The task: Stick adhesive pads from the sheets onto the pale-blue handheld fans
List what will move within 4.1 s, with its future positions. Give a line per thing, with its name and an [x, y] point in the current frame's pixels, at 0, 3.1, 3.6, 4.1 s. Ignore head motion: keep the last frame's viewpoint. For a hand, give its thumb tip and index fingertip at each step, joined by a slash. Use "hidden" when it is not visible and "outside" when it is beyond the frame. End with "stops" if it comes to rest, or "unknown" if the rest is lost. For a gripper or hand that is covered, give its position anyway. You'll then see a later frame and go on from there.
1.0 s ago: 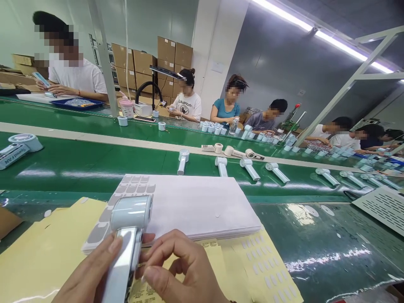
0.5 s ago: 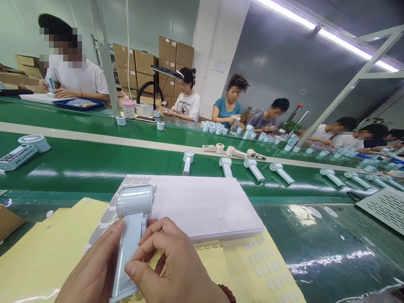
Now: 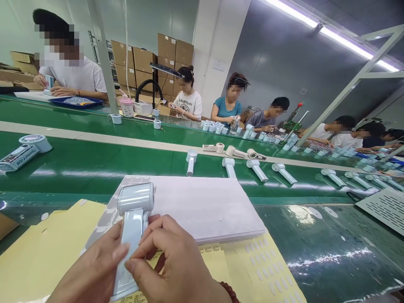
pale-blue handheld fan: [133, 231] [122, 237] [121, 236] [129, 242]
pale-blue handheld fan: [133, 231] [150, 161] stops
left hand: [129, 242]/[132, 214] [137, 223]/[135, 217] [134, 224]/[130, 219] [137, 236]/[141, 222]
right hand: [126, 273]/[132, 273] [123, 287]/[139, 227] [123, 291]/[136, 229] outside/[154, 205]

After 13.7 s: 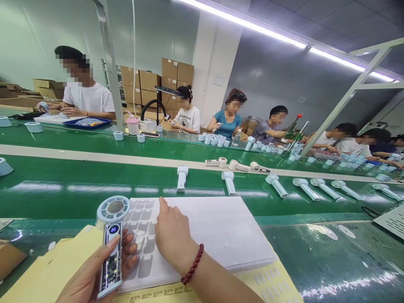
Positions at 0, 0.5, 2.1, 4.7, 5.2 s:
pale-blue handheld fan: [112, 242] [113, 242] [125, 248] [136, 275] [133, 257]
left hand: [117, 248]/[121, 233] [117, 247]/[124, 233] [133, 232]/[136, 229] unknown
right hand: [163, 234]/[160, 201] [162, 233]/[154, 202] [132, 281]/[155, 241] outside [125, 302]/outside

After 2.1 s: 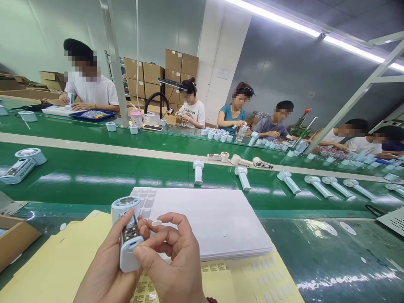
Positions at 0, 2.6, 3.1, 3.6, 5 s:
pale-blue handheld fan: [129, 231] [139, 255] [136, 240] [140, 232] [149, 174]
right hand: [135, 257]/[156, 224] [133, 302]/outside [129, 276]/[135, 277] [134, 255]/[142, 257] unknown

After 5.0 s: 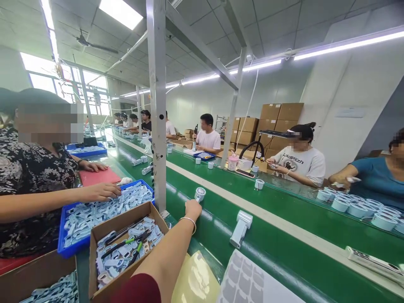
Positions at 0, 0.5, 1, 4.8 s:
pale-blue handheld fan: hidden [236, 265] outside outside

